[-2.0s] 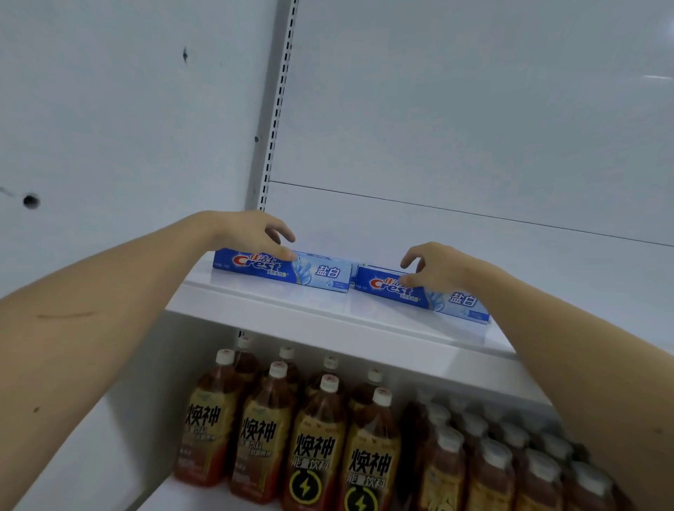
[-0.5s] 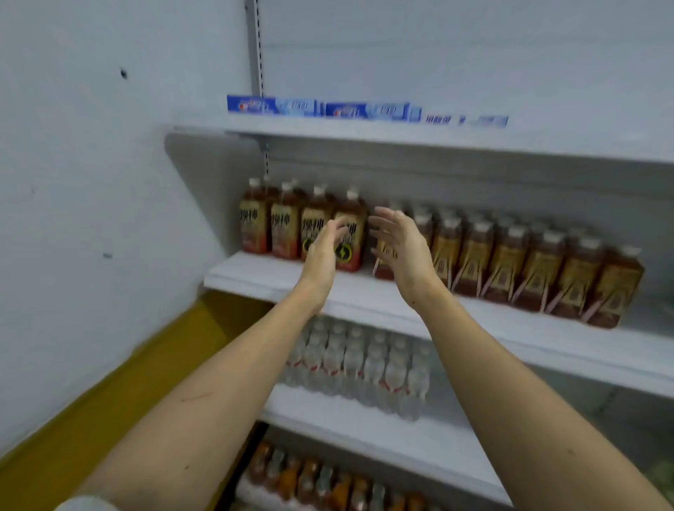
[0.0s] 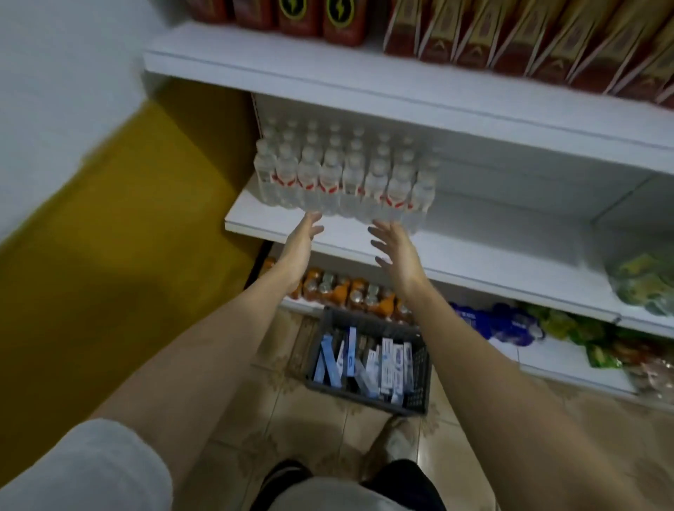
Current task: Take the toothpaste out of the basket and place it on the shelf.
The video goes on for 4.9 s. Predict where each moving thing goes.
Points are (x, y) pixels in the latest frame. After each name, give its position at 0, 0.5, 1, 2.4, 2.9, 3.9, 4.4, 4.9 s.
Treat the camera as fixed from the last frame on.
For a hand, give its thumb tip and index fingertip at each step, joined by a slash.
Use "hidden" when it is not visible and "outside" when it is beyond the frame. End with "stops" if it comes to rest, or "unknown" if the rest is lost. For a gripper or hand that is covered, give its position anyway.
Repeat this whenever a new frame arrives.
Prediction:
blue Crest toothpaste box: (331, 361) (331, 361) (333, 358) (337, 354) (337, 338) (344, 170) (324, 137) (271, 43)
blue Crest toothpaste box: (351, 351) (351, 351) (351, 351) (357, 359) (362, 343) (425, 177) (419, 114) (395, 57)
left hand: (309, 212)/(322, 214) (347, 324)/(353, 325) (336, 363)/(329, 361) (340, 340)/(347, 349) (337, 320)/(350, 334) (332, 151)/(342, 163) (325, 122)/(328, 145) (311, 41)/(304, 65)
right hand: (393, 221)/(373, 221) (391, 329)/(379, 332) (361, 362)/(359, 366) (358, 362)/(355, 365) (364, 344)/(366, 341) (399, 181)/(413, 173) (389, 124)/(403, 114) (361, 37)/(383, 46)

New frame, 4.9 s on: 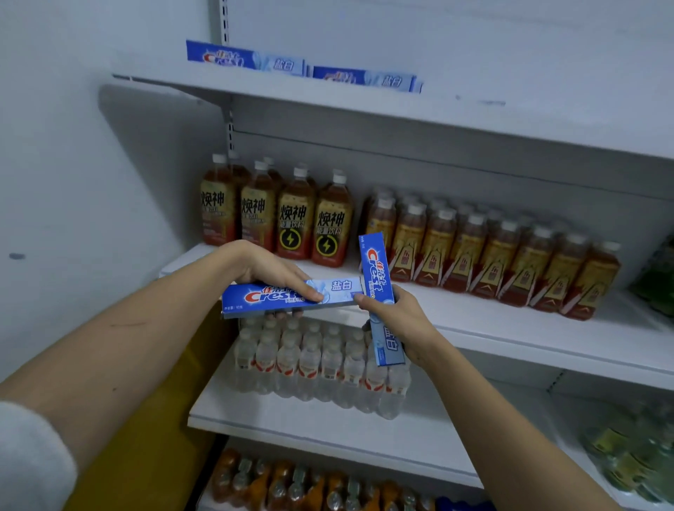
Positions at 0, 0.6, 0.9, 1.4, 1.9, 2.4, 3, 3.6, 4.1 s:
blue Crest toothpaste box: (290, 296) (286, 139) (275, 24) (228, 3) (227, 58) (231, 53) (231, 53) hidden hidden
blue Crest toothpaste box: (381, 299) (428, 205) (475, 131) (428, 25) (365, 82) (363, 77) (363, 77) hidden hidden
left hand: (323, 298)/(311, 304) (325, 139)/(319, 149) (317, 30)/(308, 45) (259, 19)/outside (245, 66)/(259, 53) (271, 35)/(271, 25) (299, 27)/(308, 53) (268, 389)/(290, 379) (326, 510)/(336, 507)
right hand: (358, 291)/(370, 290) (416, 178)/(421, 188) (460, 100)/(457, 104) (397, 13)/outside (352, 82)/(349, 68) (359, 49)/(363, 38) (436, 52)/(402, 59) (400, 387)/(379, 378) outside

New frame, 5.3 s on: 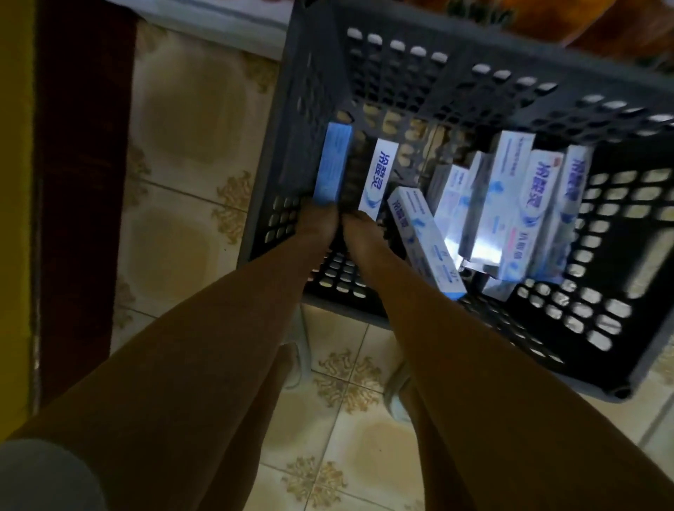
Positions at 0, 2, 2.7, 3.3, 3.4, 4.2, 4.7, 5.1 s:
blue Crest toothpaste box: (331, 174) (364, 213) (378, 150) hidden hidden hidden hidden hidden
white Lengsuanling toothpaste box: (427, 242) (426, 245) (461, 219) hidden hidden hidden hidden hidden
left hand: (332, 208)/(318, 205) (383, 226)/(379, 193) (417, 149)/(410, 138) unknown
right hand: (339, 214)/(334, 215) (453, 226)/(460, 241) (461, 275)/(466, 224) unknown

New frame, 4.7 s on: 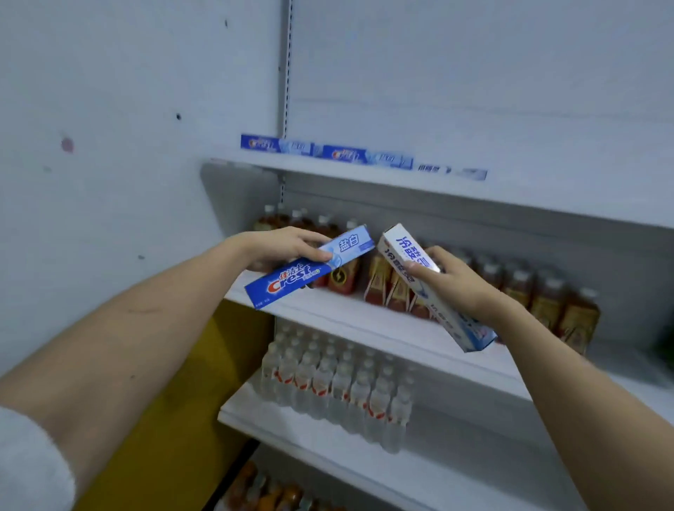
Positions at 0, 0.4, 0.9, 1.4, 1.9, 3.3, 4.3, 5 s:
blue Crest toothpaste box: (310, 267) (368, 166) (371, 146) (366, 150) (366, 150) (366, 150) (366, 150) hidden
white Lengsuanling toothpaste box: (437, 289) (519, 190) (495, 163) (503, 160) (538, 161) (536, 173) (596, 191) hidden
left hand: (333, 254)/(340, 245) (381, 162)/(383, 149) (375, 150)/(386, 138) (402, 127)/(403, 118) (481, 134)/(482, 123) (491, 131)/(480, 136) (394, 304)/(399, 306) (330, 479)/(339, 498)
right hand: (410, 257)/(416, 261) (489, 167)/(492, 168) (466, 155)/(478, 149) (472, 154)/(486, 149) (514, 161)/(523, 150) (514, 158)/(511, 155) (470, 306)/(444, 305) (387, 493)/(377, 504)

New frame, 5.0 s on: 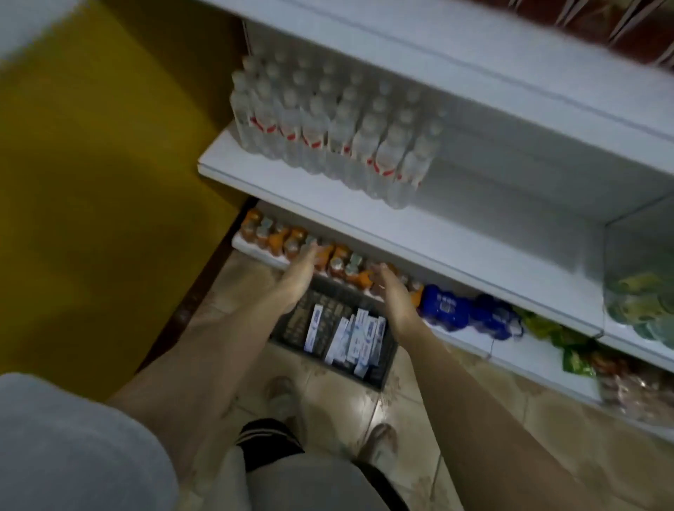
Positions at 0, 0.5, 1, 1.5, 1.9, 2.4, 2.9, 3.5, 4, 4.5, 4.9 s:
white Lengsuanling toothpaste box: (314, 328) (314, 328) (314, 326) (312, 327) (313, 324) (320, 327) (326, 306) (355, 226) (395, 172) hidden hidden
white Lengsuanling toothpaste box: (336, 340) (336, 340) (336, 338) (333, 336) (334, 336) (341, 337) (365, 331) (424, 236) (501, 175) hidden hidden
left hand: (317, 247)/(328, 260) (318, 327)/(321, 329) (322, 334)/(309, 329) (319, 337)/(310, 328) (320, 335)/(317, 329) (331, 318)/(326, 323) (336, 308)/(315, 285) (325, 207)/(323, 190) (405, 200)/(412, 157) unknown
right hand: (379, 266)/(367, 270) (346, 352)/(346, 352) (332, 342)/(341, 340) (333, 340)/(339, 337) (338, 336)/(332, 338) (333, 329)/(334, 331) (344, 338)/(348, 319) (395, 261)/(392, 229) (460, 204)/(454, 163) unknown

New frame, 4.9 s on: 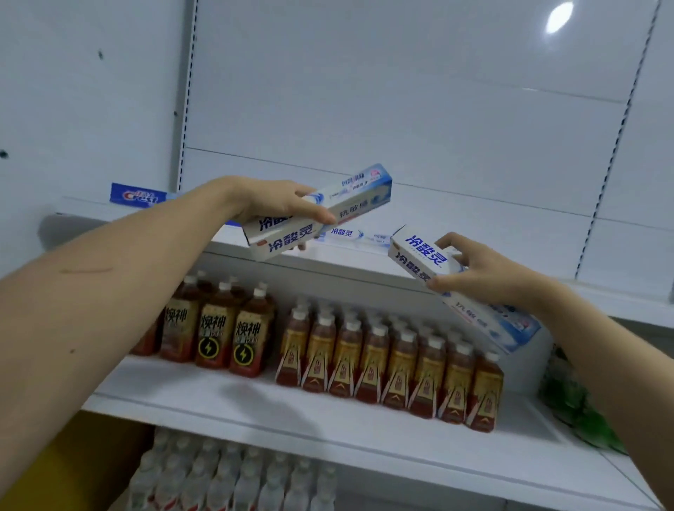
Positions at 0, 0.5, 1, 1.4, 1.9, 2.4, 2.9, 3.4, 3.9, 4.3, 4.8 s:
white Lengsuanling toothpaste box: (318, 212) (380, 211) (378, 226) (374, 237) (374, 237) (374, 237) hidden hidden hidden hidden hidden
white Lengsuanling toothpaste box: (463, 290) (486, 246) (455, 245) (453, 251) (453, 251) (453, 251) hidden hidden hidden hidden hidden
left hand: (336, 222)/(334, 220) (403, 206)/(375, 217) (388, 232)/(370, 220) (380, 223)/(370, 213) (403, 207)/(390, 205) (397, 298)/(400, 290) (310, 493)/(320, 484) outside outside outside outside
right hand: (427, 283)/(429, 256) (453, 226)/(465, 234) (432, 248)/(433, 240) (428, 237)/(426, 228) (449, 226)/(448, 222) (465, 295)/(447, 290) (398, 506)/(379, 501) outside outside outside outside

